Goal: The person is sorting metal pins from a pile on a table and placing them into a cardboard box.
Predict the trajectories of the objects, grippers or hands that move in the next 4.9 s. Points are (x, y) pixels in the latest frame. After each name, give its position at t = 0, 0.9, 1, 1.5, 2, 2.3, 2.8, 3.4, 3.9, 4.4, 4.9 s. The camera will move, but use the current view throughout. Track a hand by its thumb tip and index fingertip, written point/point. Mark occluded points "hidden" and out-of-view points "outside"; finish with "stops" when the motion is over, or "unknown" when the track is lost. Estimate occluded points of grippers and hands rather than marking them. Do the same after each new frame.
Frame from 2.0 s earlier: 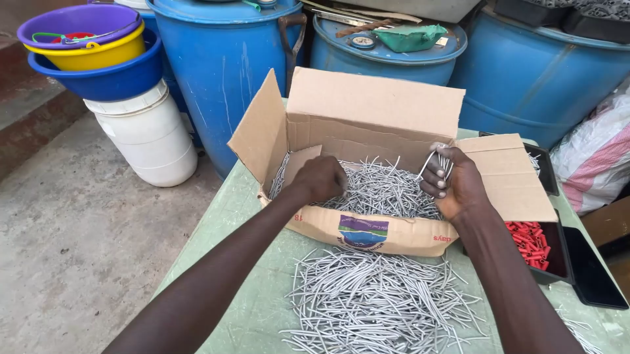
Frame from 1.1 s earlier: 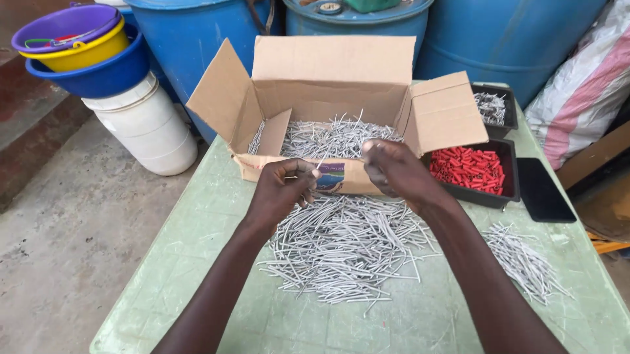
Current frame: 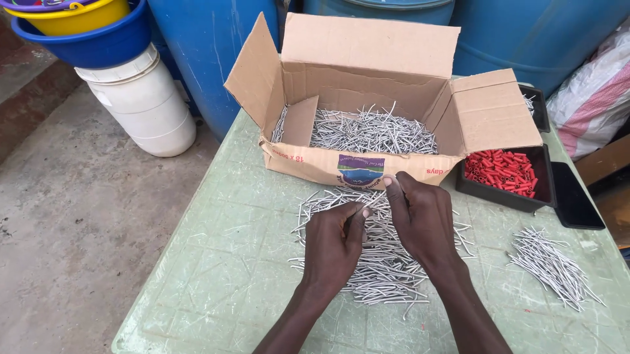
single gray metal pin: (375, 200) (402, 205) (401, 206) (396, 212) hidden hidden hidden hidden hidden hidden hidden
few gray metal pins: hidden hidden hidden hidden hidden hidden hidden (423, 92) (398, 87) (409, 98) (392, 102)
left hand: (362, 211)/(374, 211) (402, 218)/(409, 229) (402, 220)/(411, 227) (395, 225)/(403, 235) (348, 112)/(354, 102) (362, 81)/(365, 71) (357, 112)/(367, 110) (370, 112)/(377, 108) (384, 101)/(388, 93) (379, 88)/(381, 85) (397, 84)/(397, 78)
right hand: (390, 176)/(397, 207) (415, 175)/(397, 205) (414, 175)/(395, 207) (406, 179)/(394, 210) (372, 213)/(378, 202) (399, 97)/(397, 90) (384, 107)/(380, 103) (422, 76)/(413, 76) (384, 88)/(383, 87) (410, 76)/(399, 89) (400, 81)/(381, 89)

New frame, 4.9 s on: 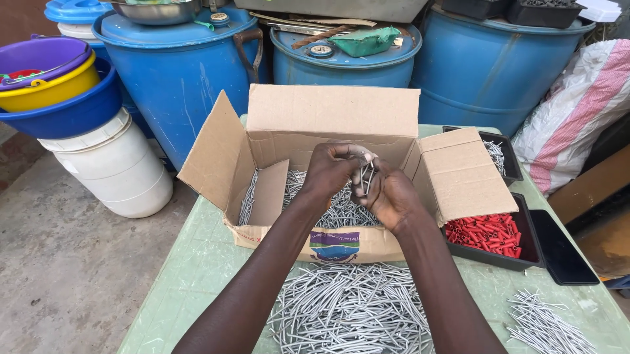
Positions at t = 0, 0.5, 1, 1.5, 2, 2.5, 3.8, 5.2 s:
few gray metal pins: (367, 178) (394, 207) hidden hidden hidden hidden hidden hidden
bunch of gray metal pins: hidden hidden hidden hidden (354, 173) (346, 180) (392, 161) (405, 156)
left hand: (369, 161)/(370, 153) (352, 176)/(353, 164) (335, 208)/(336, 208) (344, 168)/(346, 158) (331, 196)/(331, 192) (321, 189)/(325, 187) (352, 183)/(348, 180) (355, 181)/(361, 182)
right hand: (373, 156)/(354, 166) (390, 190)/(379, 203) (371, 284)/(369, 254) (338, 179)/(341, 161) (353, 178)/(347, 178) (347, 188)/(345, 186) (397, 142)/(388, 154) (405, 139)/(397, 148)

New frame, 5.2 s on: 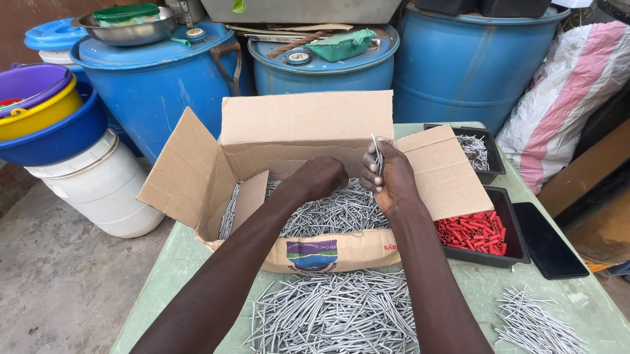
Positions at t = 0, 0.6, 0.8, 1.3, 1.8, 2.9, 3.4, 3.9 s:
bunch of gray metal pins: (378, 157) (380, 158) (380, 159) (380, 159) (380, 156) (376, 156) (376, 170) (369, 170)
left hand: (335, 186)/(341, 186) (326, 197)/(336, 194) (321, 200)/(333, 195) (338, 190)/(342, 183) (332, 161)/(343, 157) (365, 167)/(358, 130) (314, 205)/(321, 195) (305, 179)/(312, 179)
right hand: (376, 140)/(369, 150) (377, 141)/(371, 151) (377, 142)/(371, 151) (379, 142)/(372, 150) (372, 141)/(375, 153) (356, 145)/(357, 155) (372, 144)/(366, 152) (359, 154)/(352, 157)

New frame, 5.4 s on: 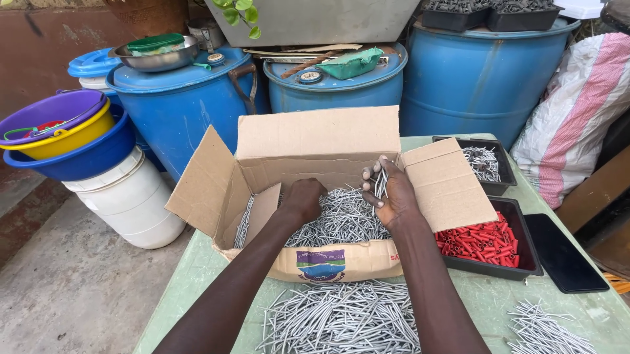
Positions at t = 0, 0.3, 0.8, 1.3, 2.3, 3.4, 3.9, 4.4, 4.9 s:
bunch of gray metal pins: (381, 182) (380, 181) (374, 186) (365, 184) (386, 170) hidden hidden hidden hidden
left hand: (314, 205)/(325, 195) (316, 202)/(323, 197) (328, 177)/(329, 170) (353, 175)/(354, 165) (345, 166)/(346, 159) (360, 183)/(368, 175) (320, 186)/(329, 183) (318, 181)/(323, 181) (324, 187)/(329, 176)
right hand: (380, 158)/(375, 169) (378, 158)/(373, 170) (368, 163)/(359, 172) (360, 163)/(350, 173) (378, 153)/(368, 156) (351, 194)/(336, 184) (352, 183)/(352, 178) (360, 194)/(357, 191) (368, 174)/(363, 176)

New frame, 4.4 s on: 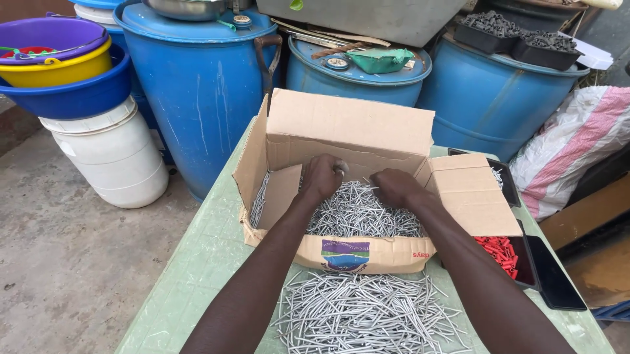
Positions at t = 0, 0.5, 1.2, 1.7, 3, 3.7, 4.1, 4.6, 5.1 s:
few gray metal pins: hidden (393, 168) (368, 179) (367, 169) hidden hidden hidden hidden hidden
handful of gray metal pins: hidden hidden hidden hidden hidden hidden hidden (372, 151) (366, 201)
left hand: (340, 171)/(344, 172) (356, 178)/(360, 169) (369, 174)/(377, 167) (359, 170)/(364, 160) (289, 155)/(289, 136) (291, 157)/(291, 140) (293, 156)/(302, 142) (303, 160)/(312, 148) (329, 186)/(337, 171)
right hand: (377, 191)/(372, 187) (400, 174)/(393, 175) (380, 183)/(373, 192) (357, 182)/(351, 190) (291, 217)/(298, 179) (294, 218)/(293, 202) (299, 218)/(308, 214) (370, 165)/(369, 167) (365, 216)/(360, 196)

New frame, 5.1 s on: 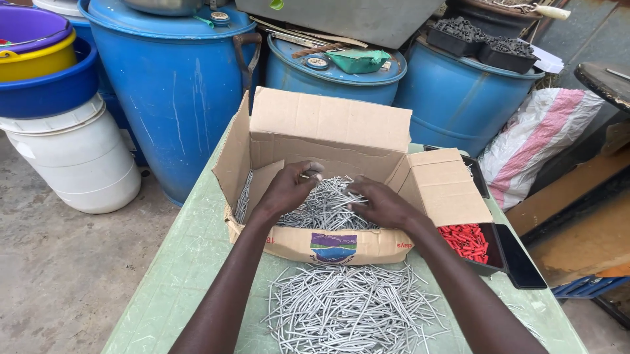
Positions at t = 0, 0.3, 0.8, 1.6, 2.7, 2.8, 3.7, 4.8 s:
small cluster of gray metal pins: hidden hidden hidden (350, 184) (354, 177) (354, 177) (355, 177) (360, 166)
left hand: (314, 181)/(321, 166) (311, 189)/(316, 165) (319, 191)/(329, 186) (345, 189)/(349, 184) (347, 176)/(348, 174) (348, 176)/(348, 176) (339, 178)/(345, 171) (347, 179)/(352, 173)
right hand: (349, 210)/(343, 190) (344, 198)/(341, 178) (367, 189)/(361, 173) (359, 192)/(353, 181) (360, 176)/(352, 190) (359, 177)/(352, 190) (366, 192)/(358, 183) (352, 172)/(346, 173)

